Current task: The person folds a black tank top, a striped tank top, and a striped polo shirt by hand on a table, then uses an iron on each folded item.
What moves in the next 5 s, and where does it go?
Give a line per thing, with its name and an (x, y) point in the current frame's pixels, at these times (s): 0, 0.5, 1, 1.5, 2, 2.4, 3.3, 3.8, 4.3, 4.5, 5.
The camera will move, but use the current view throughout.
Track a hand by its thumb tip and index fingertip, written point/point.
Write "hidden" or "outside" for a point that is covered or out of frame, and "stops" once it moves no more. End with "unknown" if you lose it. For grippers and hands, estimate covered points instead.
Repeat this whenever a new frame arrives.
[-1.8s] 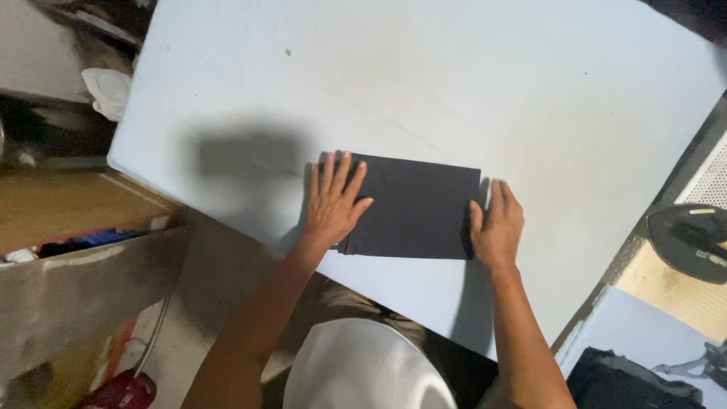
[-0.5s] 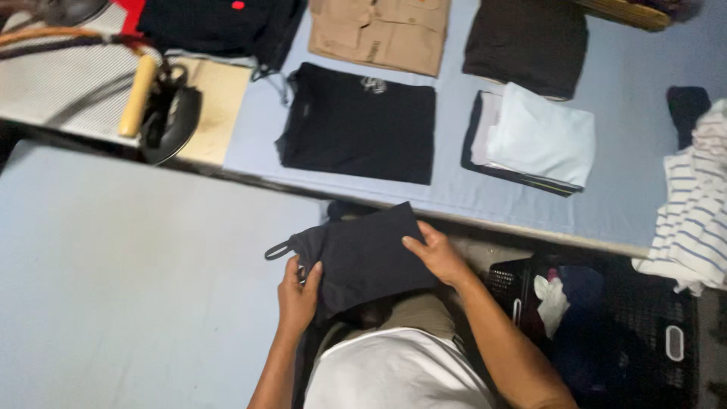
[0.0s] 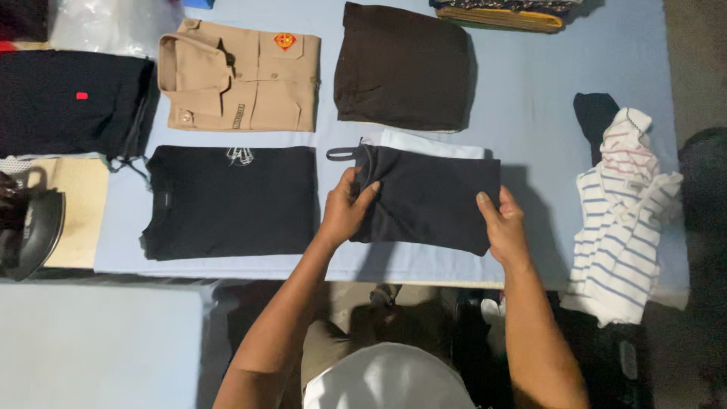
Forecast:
black tank top: (426, 199) (427, 181) (427, 183) (423, 177) stops
blue-striped white tank top: (616, 244) (616, 244) (616, 244) (616, 244) (616, 244) (627, 242) (458, 300) (387, 369) (303, 372) outside outside
left hand: (376, 187)/(364, 173) (385, 177)/(370, 163) (386, 180)/(372, 163) (447, 182)/(439, 147) (467, 189)/(457, 151) (466, 190)/(455, 151) (432, 289)/(441, 271) (389, 341)/(394, 313) outside/(287, 388) outside outside
right hand: (481, 197)/(483, 183) (482, 178)/(491, 171) (475, 213)/(495, 199) (478, 175)/(492, 174) (593, 222)/(615, 219) (708, 252)/(709, 255) (501, 309)/(507, 298) outside (273, 400)/(271, 391) outside outside

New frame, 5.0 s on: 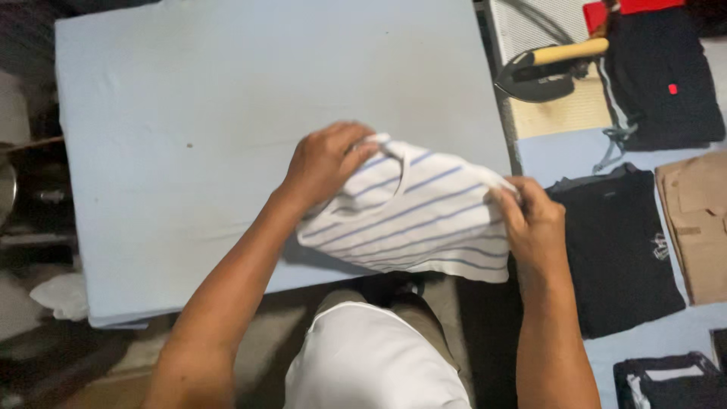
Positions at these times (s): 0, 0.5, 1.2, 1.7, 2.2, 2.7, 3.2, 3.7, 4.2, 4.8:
blue-striped white tank top: (415, 216) (396, 196) (409, 198) (406, 194) (402, 157) (341, 143) (353, 165) (357, 180) (359, 175) (366, 180)
left hand: (371, 152)/(367, 134) (355, 249)/(339, 251) (353, 235)/(342, 235) (346, 144)/(336, 135) (310, 154)/(301, 156) (279, 204)/(277, 206) (296, 224)/(288, 220) (284, 141)/(270, 138) (312, 153)/(299, 134) (309, 243)/(312, 234)
right hand: (498, 192)/(502, 183) (464, 205)/(475, 205) (480, 215)/(485, 217) (473, 206)/(477, 212) (501, 134)/(498, 130) (404, 161)/(422, 156) (428, 189)/(438, 191) (423, 132)/(435, 119) (397, 138)/(399, 117) (430, 229)/(422, 208)

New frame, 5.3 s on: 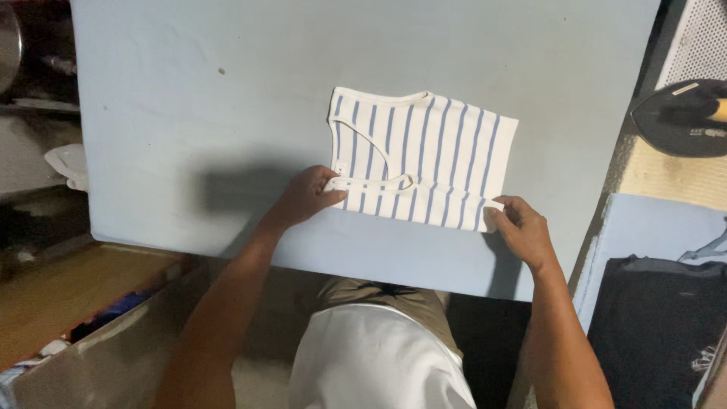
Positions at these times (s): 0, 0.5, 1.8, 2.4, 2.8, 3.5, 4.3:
blue-striped white tank top: (420, 165) (424, 163) (414, 173) stops
left hand: (342, 194)/(335, 180) (327, 196)/(320, 195) (338, 126)/(341, 123) (346, 151)/(352, 125) (335, 151)/(341, 122) (332, 153)/(338, 135) (466, 232)/(477, 216)
right hand: (492, 212)/(497, 204) (487, 210)/(496, 205) (505, 161)/(500, 149) (486, 168)/(489, 140) (478, 177)/(480, 152) (482, 178)/(481, 161) (491, 160)/(502, 143)

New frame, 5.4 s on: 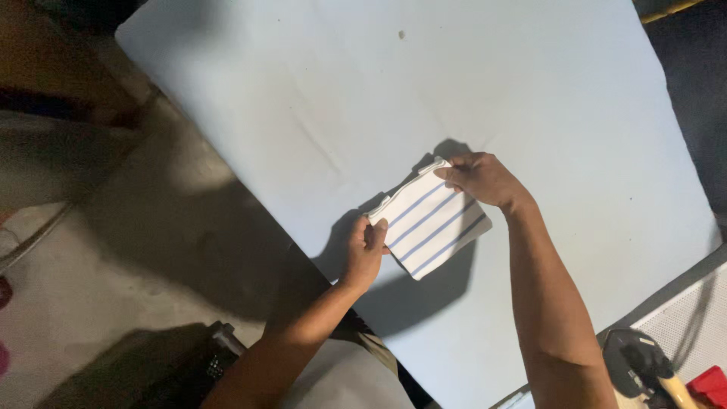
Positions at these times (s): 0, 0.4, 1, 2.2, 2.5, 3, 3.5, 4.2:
blue-striped white tank top: (429, 219) (437, 213) (431, 215) (430, 216) (416, 212) (407, 217) (411, 212) (428, 199)
black iron with yellow handle: (645, 369) (645, 369) (645, 369) (597, 343) (488, 250) (446, 194) (461, 212) (422, 224)
left hand: (385, 223)/(385, 220) (403, 232)/(402, 212) (447, 234)/(466, 205) (386, 225)/(370, 201) (378, 216)/(363, 209) (372, 214)/(361, 207) (371, 213)/(364, 207) (327, 176)/(327, 181)
right hand: (437, 172)/(443, 172) (470, 232)/(477, 216) (451, 233)/(476, 208) (611, 352)/(624, 356) (511, 250)/(526, 244) (457, 175)/(477, 184) (476, 207)/(494, 213) (438, 225)/(455, 215)

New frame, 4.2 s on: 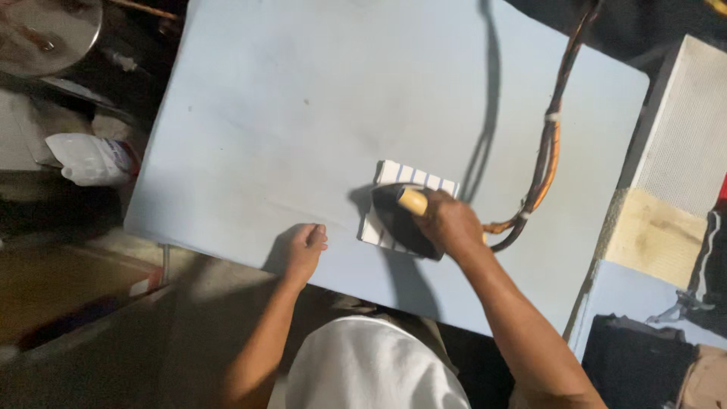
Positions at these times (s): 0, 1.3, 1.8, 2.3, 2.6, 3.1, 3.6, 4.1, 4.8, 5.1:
blue-striped white tank top: (403, 182) (403, 182) (406, 209) (409, 207) (413, 225) (495, 356) outside outside outside outside
black iron with yellow handle: (409, 218) (629, 241) (650, 233) (653, 222) stops
left hand: (322, 228)/(324, 231) (365, 217)/(350, 220) (389, 211)/(366, 209) (394, 210)/(377, 210) (404, 224)/(396, 219) (499, 353)/(498, 332) outside outside outside outside
right hand: (417, 212)/(425, 197) (648, 244)/(657, 235) (668, 237)/(692, 231) (445, 212)/(451, 213) (445, 237)/(447, 234) (531, 401)/(535, 379) outside outside outside outside

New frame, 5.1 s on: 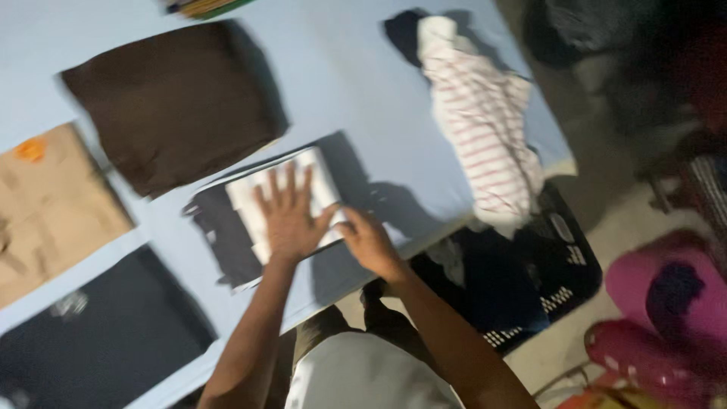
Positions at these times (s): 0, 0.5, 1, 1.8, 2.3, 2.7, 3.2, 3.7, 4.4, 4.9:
red-striped white shirt: (479, 125) (487, 123) (567, 197) (420, 342) (381, 312) (359, 353) outside outside outside outside
left hand: (337, 206)/(307, 165) (343, 201)/(311, 162) (378, 220)/(365, 195) (384, 330)/(379, 323) (354, 320)/(361, 316) outside/(340, 377) outside outside outside outside
right hand: (342, 227)/(346, 210) (504, 176)/(519, 171) (634, 227)/(623, 224) (444, 325)/(441, 321) (448, 323)/(456, 297) (384, 355)/(375, 347) outside outside outside (258, 342)/(249, 340)

